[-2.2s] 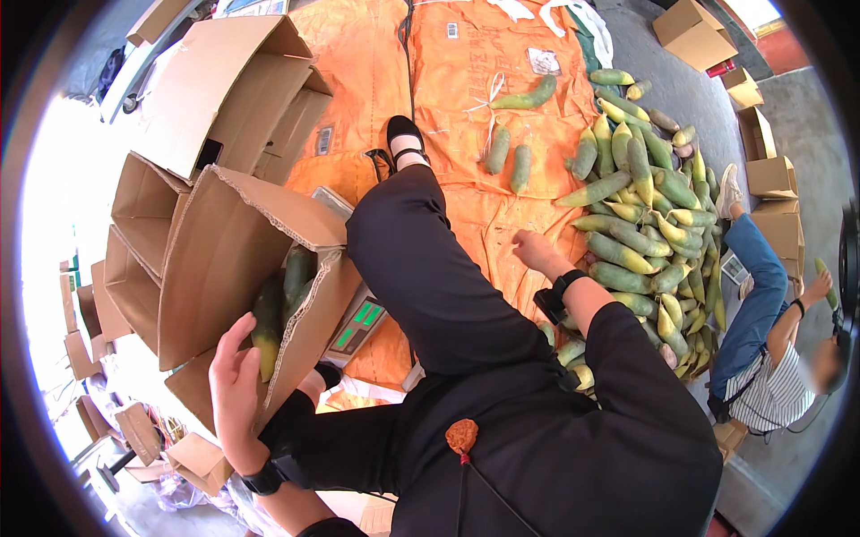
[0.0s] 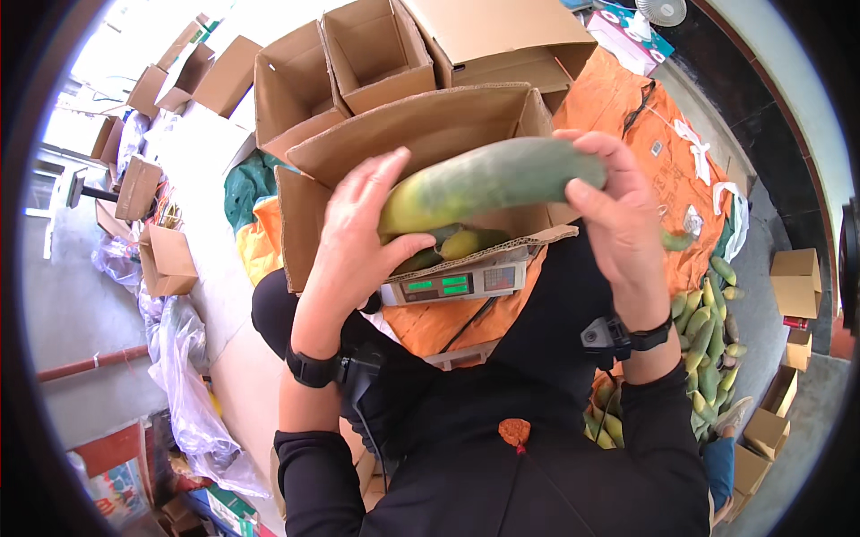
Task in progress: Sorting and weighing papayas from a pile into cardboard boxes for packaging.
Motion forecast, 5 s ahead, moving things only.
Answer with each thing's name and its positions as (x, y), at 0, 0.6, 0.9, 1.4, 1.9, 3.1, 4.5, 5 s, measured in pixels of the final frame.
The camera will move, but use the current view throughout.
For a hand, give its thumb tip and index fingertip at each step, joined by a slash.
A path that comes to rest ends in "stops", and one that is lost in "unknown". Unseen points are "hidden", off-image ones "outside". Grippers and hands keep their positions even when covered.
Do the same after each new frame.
long green-yellow papaya: (490, 181) (436, 222) (490, 192) stops
slender green papaya: (669, 334) (669, 334) (669, 334) (669, 334) (667, 337) (661, 240) (490, 208) (490, 208)
left hand: (420, 233)/(395, 154) (400, 245)/(398, 213) (381, 241)/(398, 202) (354, 250)/(362, 226) (350, 248)/(355, 228) (383, 248)/(392, 224) (379, 244)/(389, 209) (361, 243)/(367, 227)
right hand: (581, 182)/(589, 138) (635, 214)/(635, 206) (619, 243)/(619, 238) (603, 319)/(606, 315) (638, 331)/(647, 333) (669, 273)/(668, 261) (585, 300)/(582, 299) (621, 327)/(626, 318)

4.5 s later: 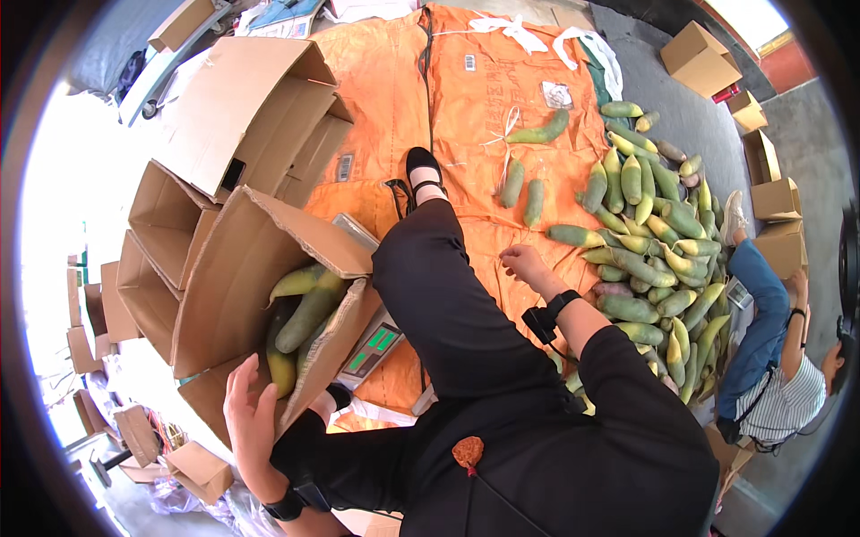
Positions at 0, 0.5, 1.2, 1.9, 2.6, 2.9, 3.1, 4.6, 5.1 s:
plump green-yellow papaya: (575, 236) (574, 233) (578, 246) (537, 167) (256, 344) (274, 356) (275, 350) (294, 258) (294, 258)
left hand: (268, 392)/(254, 361) (257, 403)/(251, 388) (266, 402)/(257, 386) (268, 393)/(255, 379) (285, 397)/(224, 359) (284, 394)/(251, 364) (278, 385)/(250, 356) (259, 409)/(250, 390) (264, 394)/(258, 377)
right hand: (500, 257)/(498, 256) (558, 244)/(558, 232) (558, 247)/(557, 243) (541, 172)/(548, 153) (264, 342)/(245, 292) (299, 284)/(277, 265) (317, 270)/(304, 257) (530, 229)/(531, 223) (543, 220)/(547, 220)

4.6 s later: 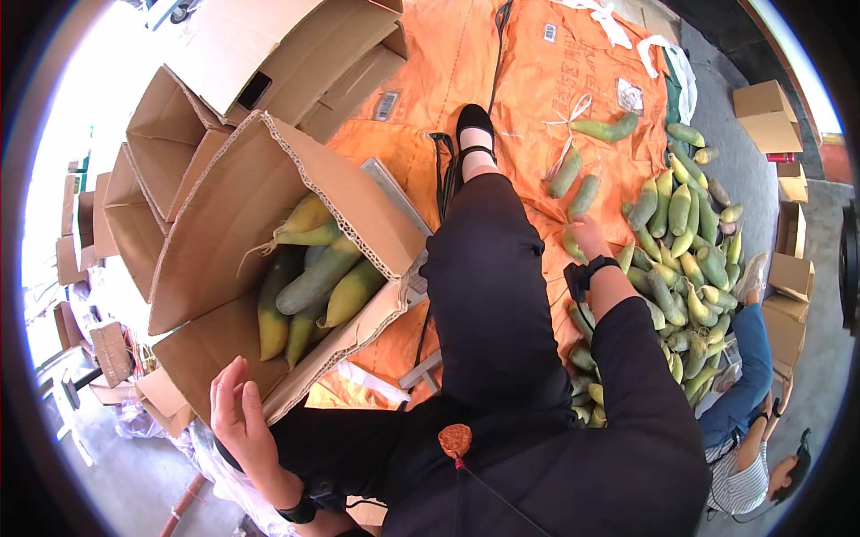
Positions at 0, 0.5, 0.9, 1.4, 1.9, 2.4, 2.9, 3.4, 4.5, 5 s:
tapered light green papaya: (574, 244) (585, 246) (585, 246) (585, 246) (585, 246) (585, 246) (585, 246) hidden (389, 210) (257, 284)
small grey-green papaya: (583, 196) (583, 196) (602, 206) (373, 151) (246, 323) (253, 280) stops
left hand: (247, 386)/(239, 363) (255, 371)/(250, 349) (256, 378)/(248, 359) (251, 383)/(208, 346) (260, 369)/(224, 327) (235, 375)/(215, 350) (242, 382)/(232, 366) (240, 385)/(233, 370) (296, 385)/(198, 322) (252, 369)/(216, 328)
right hand: (570, 224)/(571, 218) (583, 219)/(586, 219) (627, 189)/(629, 180) (623, 218)/(629, 223) (291, 374)/(263, 343) (598, 160)/(589, 152) (579, 216)/(578, 210) (556, 229)/(551, 220) (626, 252)/(624, 252) (570, 186)/(559, 169)

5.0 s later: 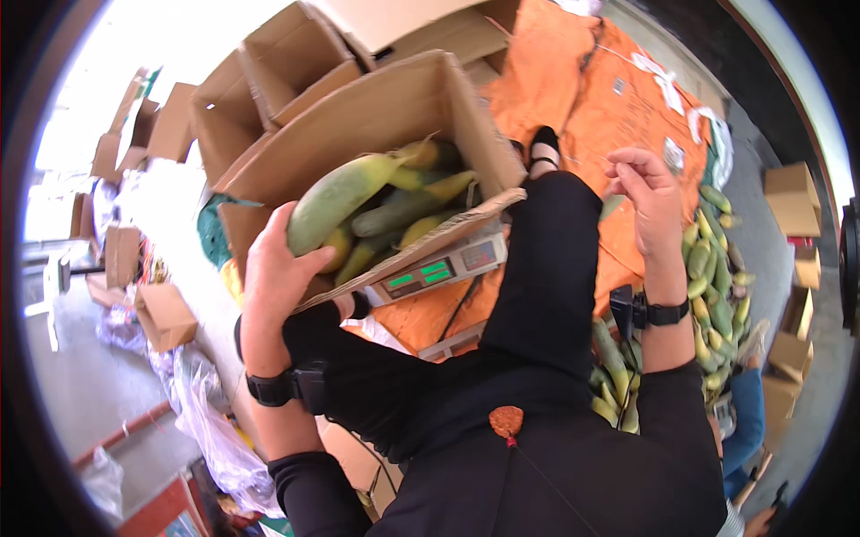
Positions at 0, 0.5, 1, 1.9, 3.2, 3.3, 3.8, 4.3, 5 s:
tapered light green papaya: (340, 199) (368, 194) stops
long grey-green papaya: (644, 289) (644, 289) (644, 289) (618, 265) (360, 198) (355, 208) (402, 218) stops
left hand: (325, 253)/(304, 206) (296, 257)/(289, 224) (282, 274)/(275, 253) (293, 273)/(294, 255) (325, 254)/(302, 216) (317, 256)/(297, 221) (299, 239)/(290, 211) (287, 262)/(281, 247) (301, 262)/(299, 247)
right hand: (623, 166)/(618, 154) (660, 190)/(656, 180) (571, 282)/(570, 277) (616, 261)/(617, 255) (488, 97)/(469, 80) (530, 76)/(514, 62) (517, 91)/(504, 82) (527, 96)/(514, 88) (537, 94)/(522, 85)

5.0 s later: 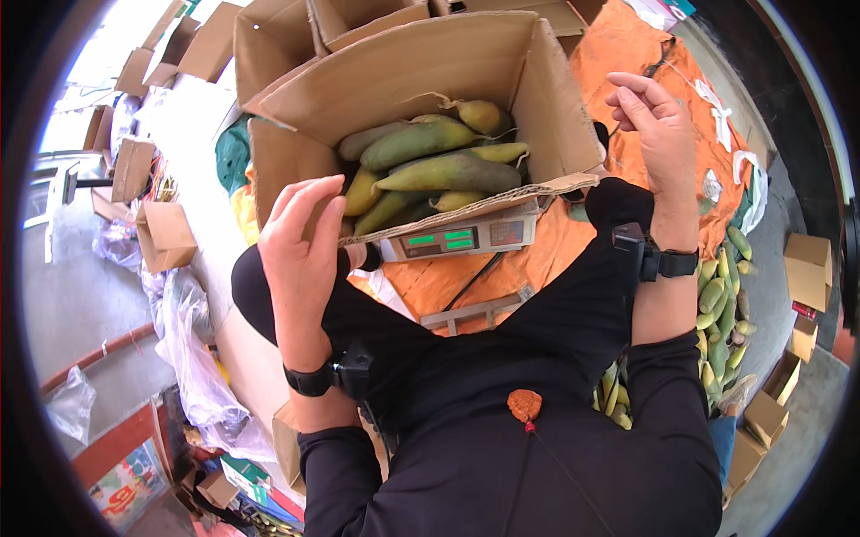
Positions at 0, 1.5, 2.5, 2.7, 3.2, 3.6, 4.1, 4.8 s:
small pale green papaya: hidden (623, 225) (468, 95) (399, 139) (398, 214) stops
left hand: (334, 199)/(336, 182) (314, 219)/(317, 206) (319, 199)/(319, 184) (313, 203)/(315, 188) (298, 237)/(296, 223) (261, 251)/(262, 236) (237, 302)/(233, 292) (246, 335)/(241, 326)
right hand: (623, 90)/(609, 76) (618, 210)/(616, 209) (549, 149)/(528, 157) (476, 165)/(453, 173) (599, 59)/(584, 47) (601, 59)/(591, 54) (599, 60)/(585, 56) (587, 60)/(575, 56)

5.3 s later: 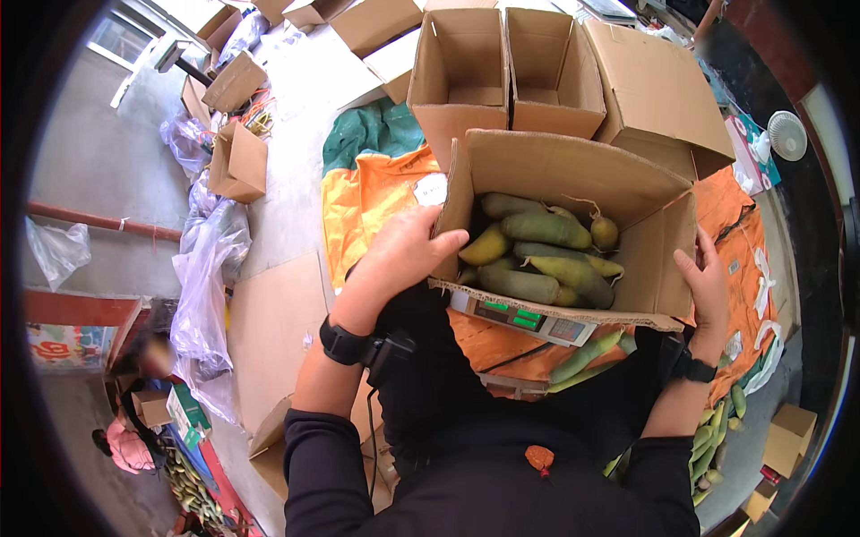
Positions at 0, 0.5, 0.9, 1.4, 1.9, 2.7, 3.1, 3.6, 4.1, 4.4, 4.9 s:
open cardboard box: (564, 231) (566, 236) (565, 232) (568, 233) (551, 223) (252, 243) (234, 350) (277, 387) (259, 381) (246, 364) (246, 364)
left hand: (456, 233)/(440, 215) (457, 239)/(423, 242) (453, 234)/(431, 236) (460, 224)/(434, 228) (446, 202)/(427, 206) (208, 250)/(209, 259) (197, 385)/(196, 393) (252, 430)/(249, 435) (238, 392)/(233, 392) (277, 296)/(273, 287) (470, 129)/(464, 101)
right hand: (681, 249)/(688, 222) (679, 270)/(681, 269) (687, 263)/(683, 277) (688, 252)/(684, 265) (689, 249)/(681, 259) (409, 104)/(432, 114) (289, 285)/(309, 282) (288, 317)/(305, 317) (427, 187)/(443, 202) (583, 212)/(589, 228) (601, 257)/(600, 258)

